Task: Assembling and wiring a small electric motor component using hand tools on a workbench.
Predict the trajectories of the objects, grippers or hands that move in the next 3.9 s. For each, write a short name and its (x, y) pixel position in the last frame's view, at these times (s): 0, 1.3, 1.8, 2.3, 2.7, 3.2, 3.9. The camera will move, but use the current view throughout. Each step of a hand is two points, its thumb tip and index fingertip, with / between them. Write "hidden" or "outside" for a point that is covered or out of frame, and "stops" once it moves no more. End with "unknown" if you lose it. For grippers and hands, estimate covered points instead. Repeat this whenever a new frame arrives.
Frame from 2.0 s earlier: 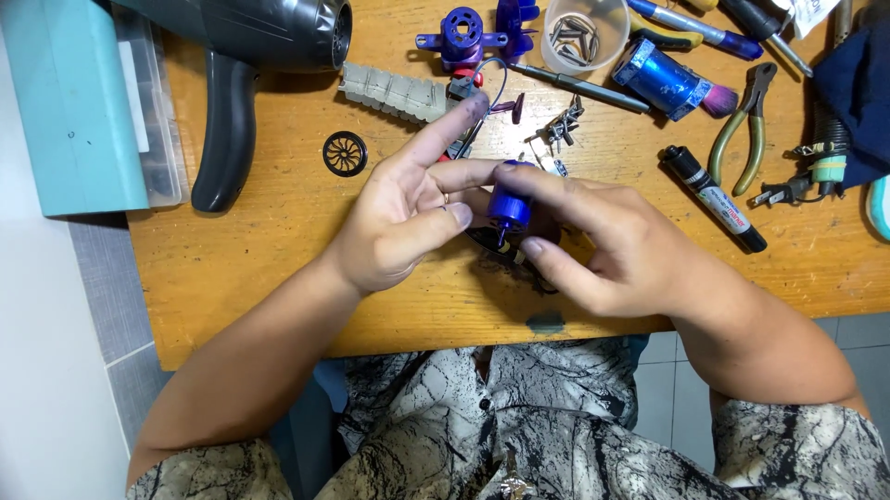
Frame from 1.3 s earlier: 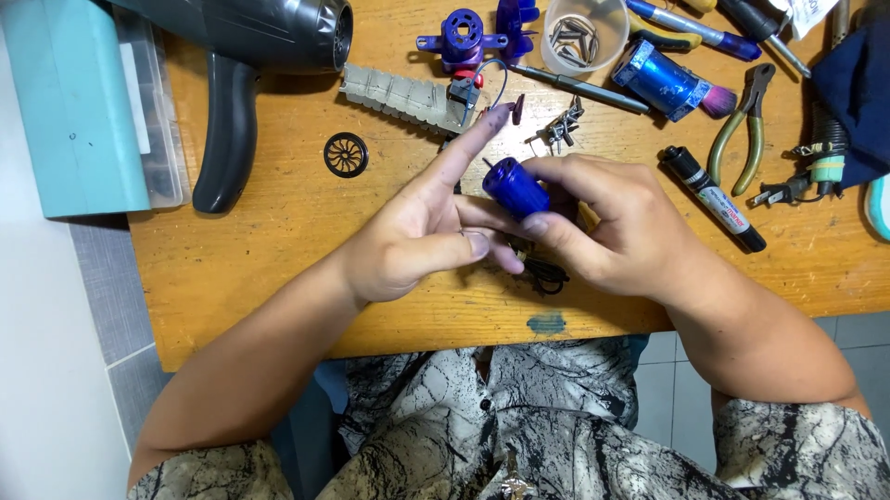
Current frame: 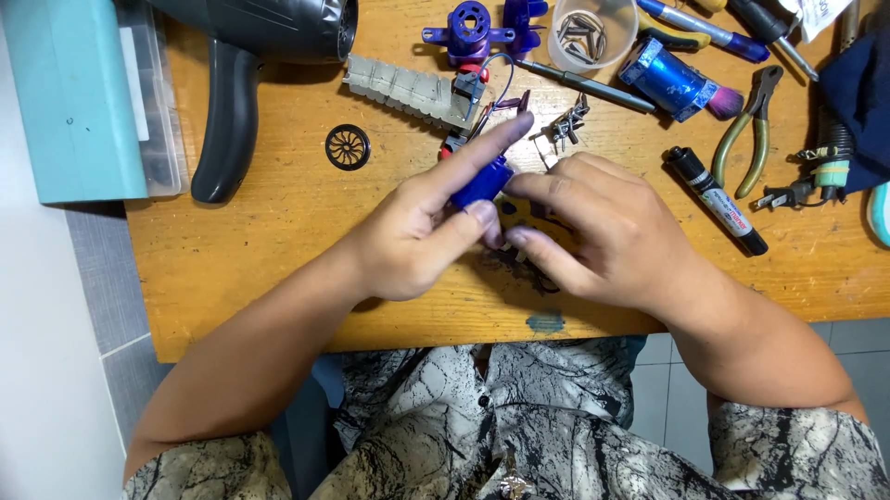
blue cylindrical motor body: (483, 183) (490, 185) (499, 199) (501, 179) (504, 182) (490, 172) (483, 157)
round blue motor end cap: hidden (512, 174) (521, 192) (529, 175) (531, 178) (560, 172) (546, 135)
left hand: (487, 211)/(517, 123) (510, 205)/(497, 151) (499, 207)/(506, 167) (498, 202)/(501, 153) (496, 200)/(501, 156) (493, 192)/(490, 145) (471, 180)/(484, 116)
right hand: (512, 232)/(515, 189) (502, 231)/(510, 201) (523, 206)/(515, 160) (531, 196)/(533, 145) (526, 209)/(536, 145) (552, 197)/(570, 147) (537, 153)/(543, 108)

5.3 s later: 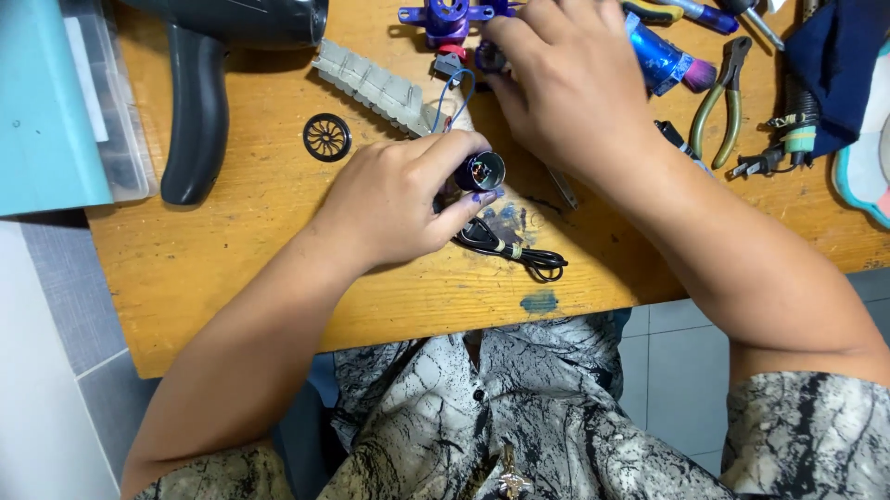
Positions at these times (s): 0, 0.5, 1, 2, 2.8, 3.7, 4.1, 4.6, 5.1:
blue cylindrical motor body: (481, 171) (479, 164) (491, 150) (509, 134) (525, 137) (504, 160) (501, 154) (497, 159) (481, 168)
round blue motor end cap: (489, 57) (480, 38) (469, 16) stops
left hand: (480, 197)/(480, 149) (475, 191)/(481, 139) (482, 178)/(496, 119) (465, 146)/(476, 111) (506, 188)/(507, 149) (486, 171)/(483, 104) (478, 168)/(489, 95) (482, 170)/(509, 115) (463, 209)/(510, 128)
right hand: (498, 72)/(500, 30) (491, 24)/outside (496, 196)/(510, 123) (534, 158)/(544, 105) (516, 165)/(508, 119) (511, 196)/(532, 166) (504, 200)/(530, 146) (510, 188)/(520, 137) (505, 203)/(496, 151)

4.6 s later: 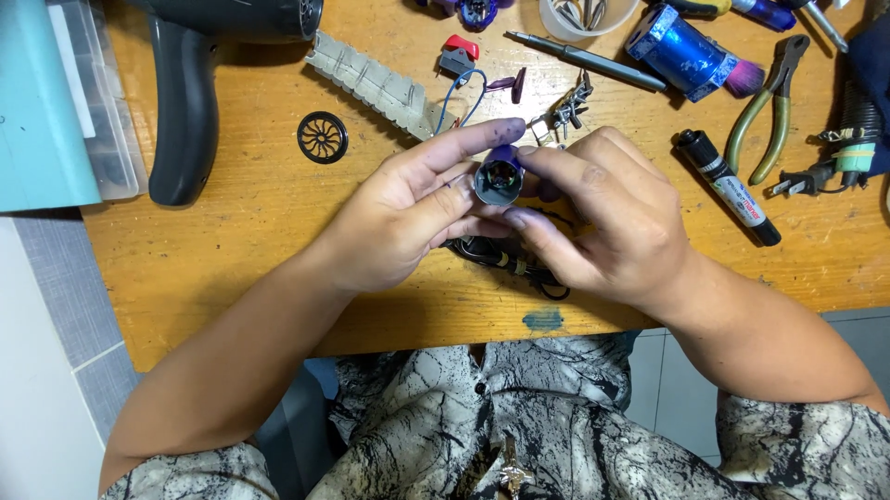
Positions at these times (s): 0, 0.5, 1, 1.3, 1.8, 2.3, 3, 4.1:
blue cylindrical motor body: (501, 176) (482, 186) (484, 186) (488, 182) (481, 168) (504, 166) (510, 168) (521, 185)
left hand: (483, 189)/(517, 126) (461, 229)/(518, 141) (498, 217)/(498, 101) (500, 212)/(511, 146) (471, 186)/(502, 131) (485, 192)/(495, 136) (497, 201)/(497, 137) (502, 211)/(505, 152)
right hand: (513, 211)/(527, 154) (506, 228)/(499, 170) (511, 229)/(526, 180) (518, 228)/(534, 175) (517, 228)/(525, 171) (537, 195)/(524, 134) (535, 196)/(542, 136) (527, 200)/(524, 141)

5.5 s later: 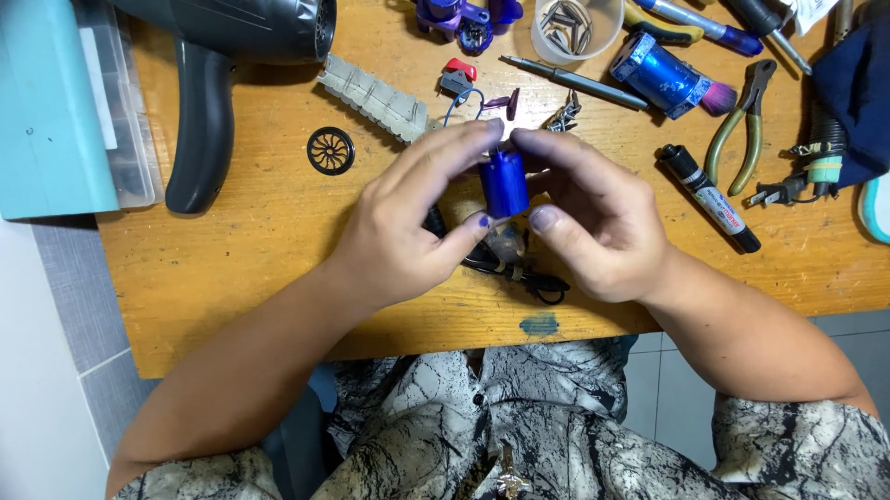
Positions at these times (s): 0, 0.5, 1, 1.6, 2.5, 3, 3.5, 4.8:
blue cylindrical motor body: (503, 183) (514, 205) (510, 204) (511, 203) (506, 186) (506, 192) (511, 209) (511, 216)
left hand: (500, 216)/(496, 137) (487, 211)/(511, 165) (490, 228)/(507, 159) (495, 227)/(508, 160) (502, 230)/(497, 143) (499, 227)/(498, 148) (498, 237)/(500, 164) (495, 242)/(501, 171)
right hand: (538, 214)/(525, 136) (539, 222)/(541, 158) (530, 222)/(530, 144) (531, 218)/(530, 145) (519, 238)/(529, 142) (520, 240)/(529, 151) (521, 248)/(531, 168) (524, 250)/(534, 175)

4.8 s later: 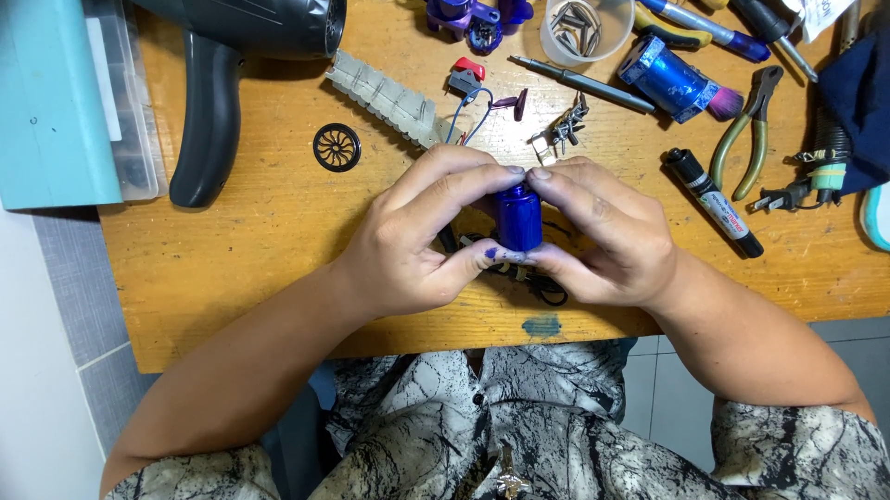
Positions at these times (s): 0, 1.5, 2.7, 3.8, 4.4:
blue cylindrical motor body: (519, 218) (511, 197) (504, 194) (499, 183) (499, 178)
blue cylinder block with hexagonal ends: (667, 78) (667, 78) (662, 69) (578, 171) (580, 169)
left hand: (503, 244)/(511, 173) (505, 226)/(521, 163) (495, 222)/(509, 167) (493, 207)/(500, 158) (482, 201)/(497, 157)
right hand: (530, 252)/(543, 177) (524, 220)/(543, 183) (684, 64)/(712, 11) (578, 205)/(596, 136) (576, 204)/(595, 135)

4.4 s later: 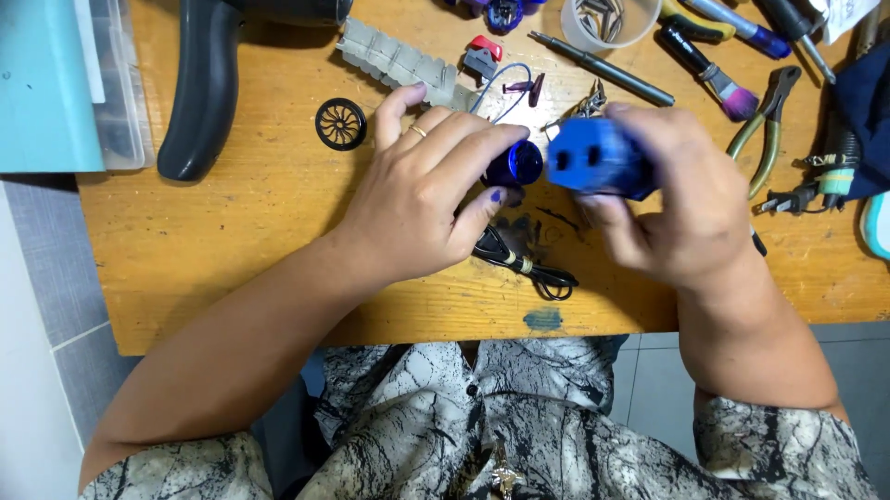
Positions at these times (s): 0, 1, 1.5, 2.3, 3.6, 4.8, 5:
blue cylinder block with hexagonal ends: (602, 158) (609, 166) (578, 162) (578, 168) (570, 172) (639, 190) (585, 189)
left hand: (495, 188)/(516, 141) (488, 186)/(516, 132) (487, 184)/(518, 132) (481, 187)/(518, 133) (480, 184)/(517, 131) (473, 185)/(518, 129) (475, 190)/(519, 130)
right hand: (595, 194)/(621, 123) (593, 199)/(620, 134) (575, 197)/(607, 132) (579, 212)/(604, 147) (561, 200)/(595, 137) (592, 222)/(639, 143) (577, 229)/(612, 153)

